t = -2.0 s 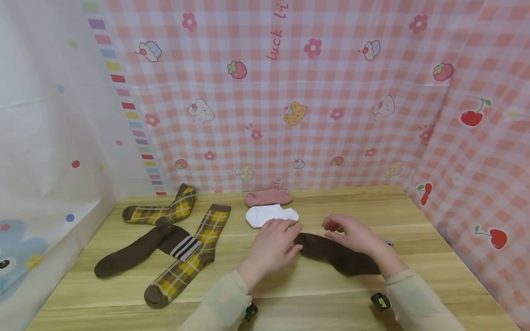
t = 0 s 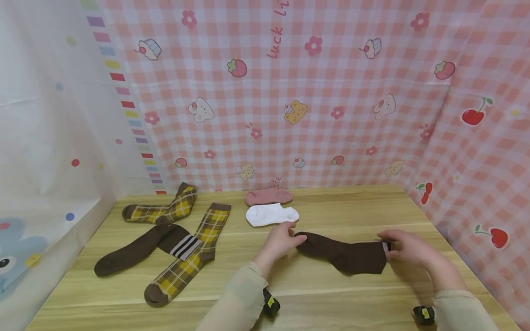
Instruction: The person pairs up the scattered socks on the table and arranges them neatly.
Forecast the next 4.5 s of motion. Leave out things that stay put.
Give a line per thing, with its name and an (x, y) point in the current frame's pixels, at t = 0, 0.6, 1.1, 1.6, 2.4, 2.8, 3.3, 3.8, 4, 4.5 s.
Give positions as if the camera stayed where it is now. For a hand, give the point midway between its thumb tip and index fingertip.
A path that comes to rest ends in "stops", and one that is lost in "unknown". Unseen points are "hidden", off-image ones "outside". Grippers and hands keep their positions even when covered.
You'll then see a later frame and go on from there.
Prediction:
brown sock with striped cuff: (346, 257) (347, 256) (347, 257) (347, 257) (327, 228) (319, 225) (304, 228) (292, 242) (287, 244) (282, 248)
left hand: (298, 228) (299, 230) (301, 233) (299, 230) (280, 207) (270, 204) (254, 205) (244, 215) (241, 219) (236, 223)
right hand: (375, 243) (375, 244) (376, 245) (378, 244) (363, 218) (354, 213) (337, 213) (321, 218) (316, 218) (309, 222)

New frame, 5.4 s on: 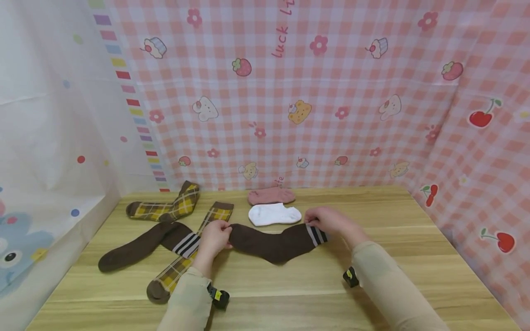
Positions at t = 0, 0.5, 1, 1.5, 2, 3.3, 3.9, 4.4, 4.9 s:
brown sock with striped cuff: (278, 247) (278, 245) (279, 244) (278, 244) (277, 245) (289, 239) stops
left hand: (232, 225) (232, 224) (232, 224) (232, 224) (233, 219) (226, 220) (215, 224) (198, 224) (178, 227)
right hand: (305, 221) (304, 220) (303, 221) (304, 221) (300, 218) (260, 223) (245, 230) (225, 236) (209, 245)

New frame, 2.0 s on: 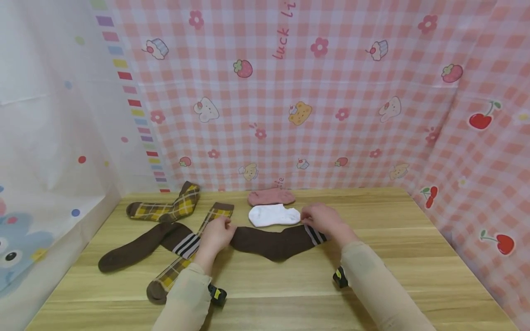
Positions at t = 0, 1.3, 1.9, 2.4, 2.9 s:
brown sock with striped cuff: (277, 246) (289, 239) stops
left hand: (233, 220) (226, 220) (216, 224) (199, 224) (178, 227)
right hand: (300, 219) (261, 224) (245, 231) (225, 236) (209, 246)

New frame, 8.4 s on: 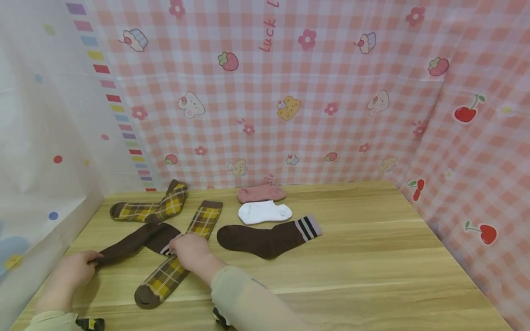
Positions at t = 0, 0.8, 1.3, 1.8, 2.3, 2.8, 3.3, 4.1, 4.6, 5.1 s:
brown sock with striped cuff: (142, 237) (143, 236) (142, 236) (143, 238) (148, 241) (159, 236) (173, 233) (206, 229) (230, 228) (256, 232)
right hand: (176, 246) (177, 239) (180, 230) (186, 218) (193, 210) (209, 198) (224, 192) (255, 189) (278, 187) (297, 192)

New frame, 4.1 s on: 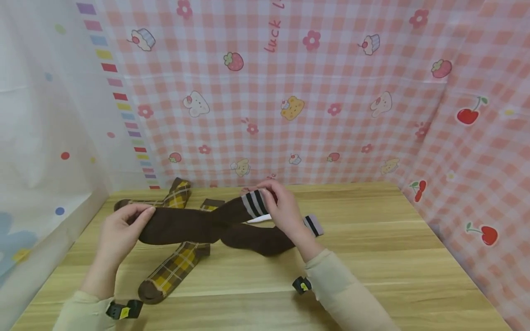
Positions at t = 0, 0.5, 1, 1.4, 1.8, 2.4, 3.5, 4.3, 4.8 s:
brown sock with striped cuff: (210, 226) (233, 225) (259, 230) (267, 233) (269, 235) stops
left hand: (158, 207) (186, 205) (211, 209) (224, 212) (230, 212) (233, 213) (235, 217) stops
right hand: (258, 188) (281, 186) (299, 191) (308, 194) (311, 197) (308, 199) (307, 203) (308, 210) (309, 211)

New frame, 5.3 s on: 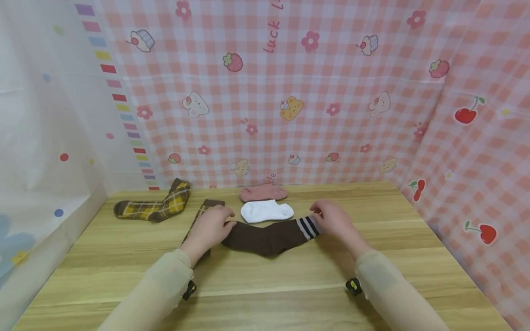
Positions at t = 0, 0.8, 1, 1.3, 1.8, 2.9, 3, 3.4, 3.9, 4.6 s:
left hand: (236, 218) (262, 252) (263, 254) (262, 257) (258, 259) (210, 231) (205, 231) (184, 231) (166, 237) (163, 261)
right hand: (309, 210) (290, 235) (288, 238) (288, 239) (289, 239) (267, 216) (265, 215) (257, 207) (247, 204) (240, 211)

